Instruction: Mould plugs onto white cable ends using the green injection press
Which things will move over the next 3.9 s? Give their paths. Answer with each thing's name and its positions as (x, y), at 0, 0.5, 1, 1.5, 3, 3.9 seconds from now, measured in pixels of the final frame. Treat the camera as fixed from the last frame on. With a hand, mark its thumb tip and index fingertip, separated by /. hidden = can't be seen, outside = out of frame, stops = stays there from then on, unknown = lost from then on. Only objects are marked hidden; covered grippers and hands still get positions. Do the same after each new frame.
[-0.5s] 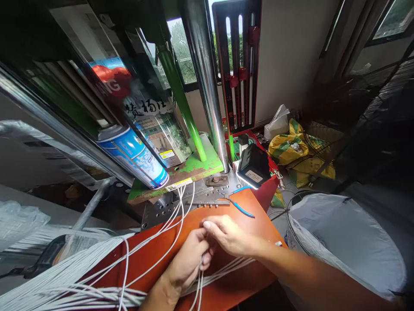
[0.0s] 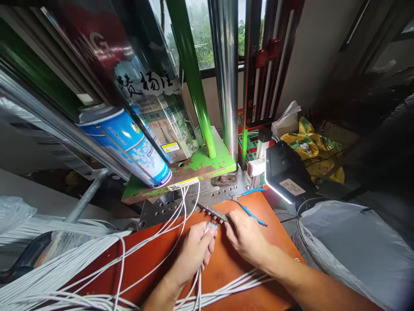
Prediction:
metal plug-holder bar: (214, 213) (210, 216) (211, 216) (212, 214) (209, 218) (208, 221)
bunch of four white cables: (198, 281) (198, 288) (199, 276) hidden (199, 262) (198, 265)

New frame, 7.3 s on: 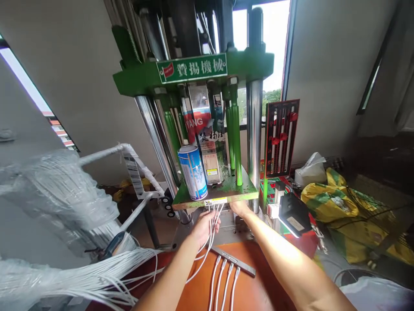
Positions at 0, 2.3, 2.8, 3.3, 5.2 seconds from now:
metal plug-holder bar: (234, 261) (230, 245) hidden hidden hidden
bunch of four white cables: (223, 287) (227, 282) (218, 215) (219, 246) (208, 242)
left hand: (218, 209)/(220, 214) outside/(230, 309) (226, 220)/(224, 230) (217, 217)/(222, 209) unknown
right hand: (225, 198)/(228, 198) (248, 243)/(246, 249) unknown

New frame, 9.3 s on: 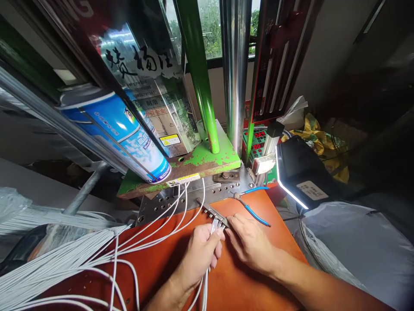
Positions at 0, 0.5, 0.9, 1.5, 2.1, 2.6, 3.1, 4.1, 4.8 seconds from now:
metal plug-holder bar: (215, 214) (217, 214) (214, 216) (214, 213) (213, 220) (215, 216) (214, 221) (210, 225) (208, 224)
bunch of four white cables: (178, 212) (178, 212) (178, 212) (178, 212) (178, 212) (178, 212) (178, 212) (178, 212) (183, 199)
bunch of four white cables: (204, 281) (201, 278) (204, 277) (201, 272) (199, 276) (203, 266) (204, 273) (206, 290) (206, 290)
left hand: (226, 227)/(223, 239) (222, 227)/(215, 243) (225, 228)/(218, 240) (209, 216)/(205, 226) (211, 219)/(209, 230) (204, 218)/(202, 230) unknown

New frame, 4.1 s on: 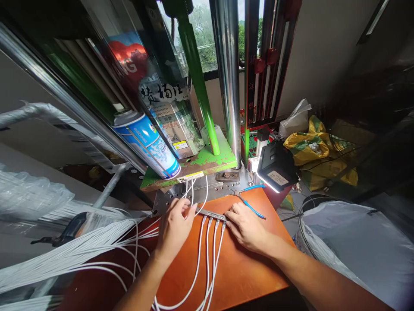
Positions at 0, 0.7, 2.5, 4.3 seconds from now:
bunch of four white cables: (193, 194) (188, 193) (182, 201) hidden
bunch of four white cables: (210, 257) (210, 257) (210, 257) (214, 236)
left hand: (197, 206)/(192, 208) (200, 187)/(199, 192) (196, 181)/(201, 188) (224, 262)/(222, 240)

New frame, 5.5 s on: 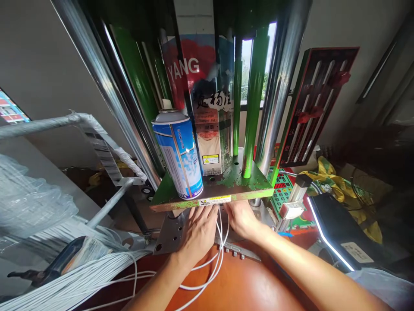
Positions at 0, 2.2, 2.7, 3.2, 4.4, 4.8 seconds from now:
bunch of four white cables: (219, 242) (208, 229) stops
single white cable: (135, 276) (135, 276) (135, 276) outside outside outside
blue-handled cutters: (272, 250) (272, 250) (272, 250) hidden (244, 275) (245, 271)
right hand: (224, 203)/(218, 200) outside unknown

